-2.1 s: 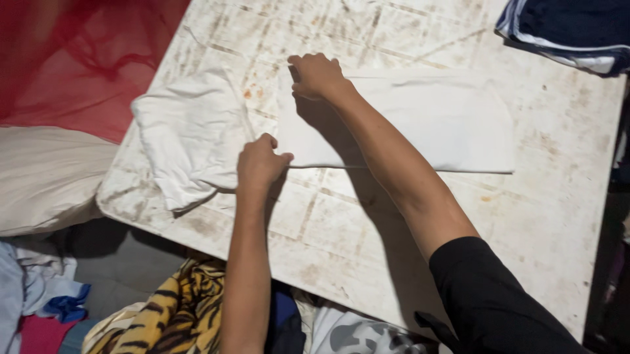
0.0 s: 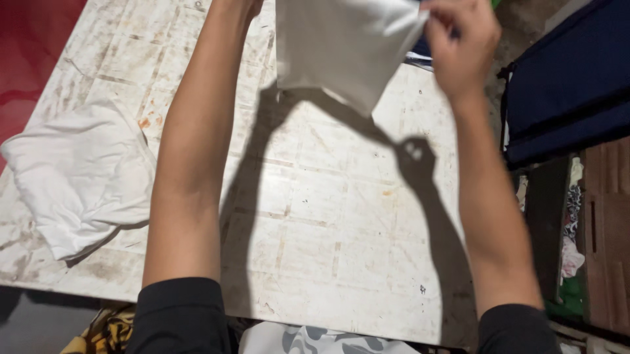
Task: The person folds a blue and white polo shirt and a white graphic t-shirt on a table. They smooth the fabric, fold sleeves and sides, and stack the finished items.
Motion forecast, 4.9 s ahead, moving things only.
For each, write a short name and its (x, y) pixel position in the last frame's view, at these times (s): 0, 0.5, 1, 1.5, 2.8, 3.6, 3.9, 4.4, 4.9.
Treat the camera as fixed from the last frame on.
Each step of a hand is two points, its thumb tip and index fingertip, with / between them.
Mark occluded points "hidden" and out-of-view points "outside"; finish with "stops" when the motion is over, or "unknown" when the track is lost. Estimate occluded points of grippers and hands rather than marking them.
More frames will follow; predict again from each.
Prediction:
folded plain white shirt: (340, 47) (311, 88) (313, 177) (328, 190) (333, 198) (368, 200) (392, 202) (453, 113) (486, 13)
right hand: (436, 21)/(434, 15) (386, 102)/(381, 104) (369, 232)/(363, 233) (320, 171)/(328, 137) (330, 160)/(335, 132) (405, 186)/(397, 178) (414, 185)/(408, 175) (485, 110)/(465, 98) (509, 41)/(518, 35)

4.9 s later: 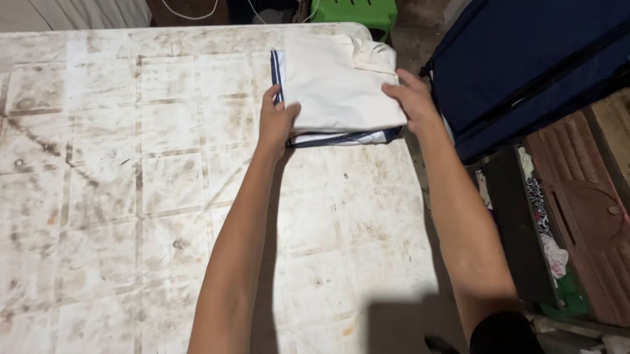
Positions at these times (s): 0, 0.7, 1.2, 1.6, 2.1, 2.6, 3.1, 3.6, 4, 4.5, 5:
folded plain white shirt: (341, 85) (325, 76) (268, 113) stops
crumpled white graphic t-shirt: outside outside outside outside outside outside (176, 325) (226, 338) (215, 346) (216, 340) (211, 325)
left hand: (298, 105)/(280, 85) (292, 115)/(284, 79) (327, 90)/(320, 67) (269, 201)/(253, 170) outside outside outside (137, 335)/(147, 309) (138, 343)/(147, 318) (150, 339)/(151, 330) (88, 352)/(83, 336)
right hand: (384, 87)/(392, 72) (365, 61)/(383, 33) (332, 82)/(338, 59) (261, 178)/(262, 147) (137, 343)/(129, 334) outside (339, 238)/(334, 221) (160, 348)/(153, 325) (155, 337)/(158, 328) (171, 317)/(178, 311) (185, 330)/(196, 327)

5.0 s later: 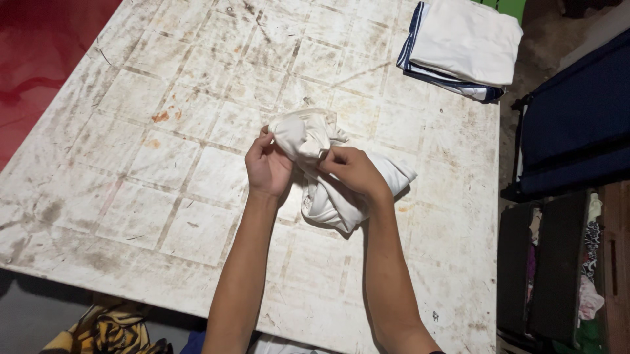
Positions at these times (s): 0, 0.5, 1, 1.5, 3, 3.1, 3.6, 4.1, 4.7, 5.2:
crumpled white graphic t-shirt: (333, 177) (339, 181) (330, 167) (331, 163) (320, 189) (322, 189) (356, 184) (345, 179) (339, 183) (337, 200)
left hand: (269, 136)/(272, 124) (294, 164)/(317, 138) (230, 153)/(244, 103) (210, 135)/(232, 104) (273, 136)/(282, 132) (275, 132)/(283, 139) (335, 221)/(342, 215) (278, 185)/(329, 167) (309, 155)/(312, 133) (319, 159)/(325, 144)
right hand: (322, 166)/(328, 170) (354, 136)/(359, 112) (377, 154)/(373, 130) (393, 137)/(391, 116) (294, 179)/(302, 139) (311, 174)/(311, 140) (397, 179)/(368, 137) (394, 164)/(384, 122) (373, 180)/(372, 129) (339, 176)/(329, 167)

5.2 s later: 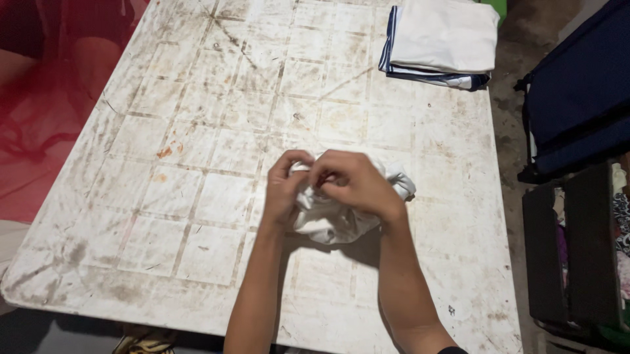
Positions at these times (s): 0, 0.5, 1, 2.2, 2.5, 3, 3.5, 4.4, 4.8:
crumpled white graphic t-shirt: (338, 208) (330, 200) (336, 176) (346, 182) (357, 207) (352, 197) (326, 189) (341, 210) (344, 194)
left hand: (308, 172)/(311, 157) (289, 169)/(288, 151) (307, 169)/(292, 144) (318, 159)/(312, 130) (353, 189)/(354, 158) (334, 173)/(339, 171) (281, 158)/(291, 151) (310, 163)/(319, 162) (325, 178)/(334, 178)
right hand: (324, 184)/(314, 177) (314, 177)/(310, 156) (317, 168)/(298, 142) (362, 177)/(364, 142) (360, 198)/(354, 161) (354, 163)/(354, 137) (349, 189)/(352, 182) (336, 183)/(323, 179) (335, 171)/(327, 166)

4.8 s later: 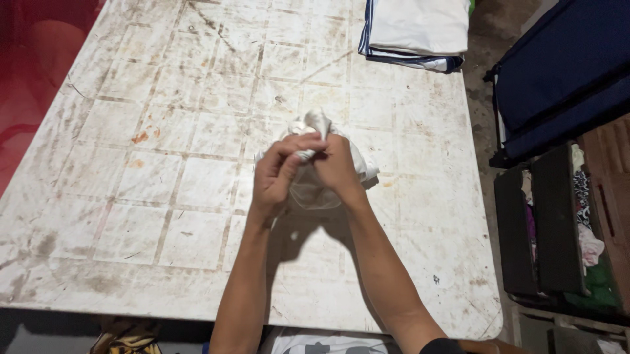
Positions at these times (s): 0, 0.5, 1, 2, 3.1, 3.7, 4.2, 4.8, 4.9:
crumpled white graphic t-shirt: (317, 172) (347, 118) (346, 131) (314, 159) (342, 125) (310, 130) (303, 146) (297, 142) (294, 142)
left hand: (296, 154)/(306, 155) (326, 178)/(333, 184) (216, 170)/(227, 178) (226, 143)/(226, 132) (263, 144)/(270, 135) (180, 143)/(196, 140) (279, 149)/(281, 137) (241, 140)/(238, 138) (228, 139)/(223, 139)
right hand: (309, 151)/(301, 146) (386, 119)/(382, 112) (418, 120)/(410, 109) (390, 134)/(395, 114) (405, 105)/(446, 84) (391, 124)/(408, 98) (300, 139)/(302, 116) (343, 123)/(346, 119) (348, 121)/(352, 117)

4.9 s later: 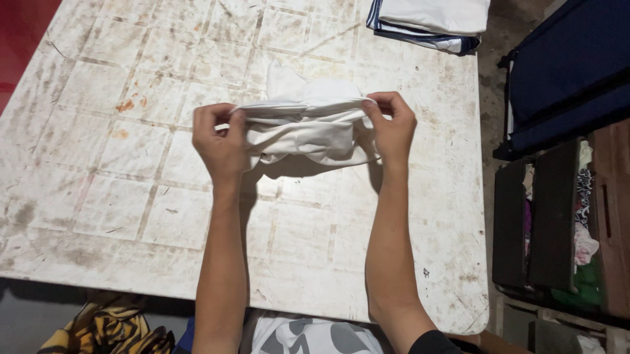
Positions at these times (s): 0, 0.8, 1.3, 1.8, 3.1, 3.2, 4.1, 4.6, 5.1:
crumpled white graphic t-shirt: (308, 121) (286, 120) (315, 124) (316, 136) (283, 124) (302, 144) (314, 191) (344, 188) (320, 164)
left hand: (238, 113)/(233, 113) (116, 127)/(116, 132) (120, 128)/(120, 132) (170, 123)/(167, 127) (159, 90)/(175, 90) (205, 121)/(219, 119) (417, 227)/(429, 218) (477, 294)/(484, 291) (298, 138)/(299, 125)
right hand: (366, 103)/(371, 99) (421, 91)/(422, 94) (496, 105)/(501, 102) (446, 112)/(456, 104) (420, 87)/(414, 91) (433, 85)/(426, 88) (365, 182)/(360, 177) (370, 177)/(358, 174) (306, 133)/(310, 134)

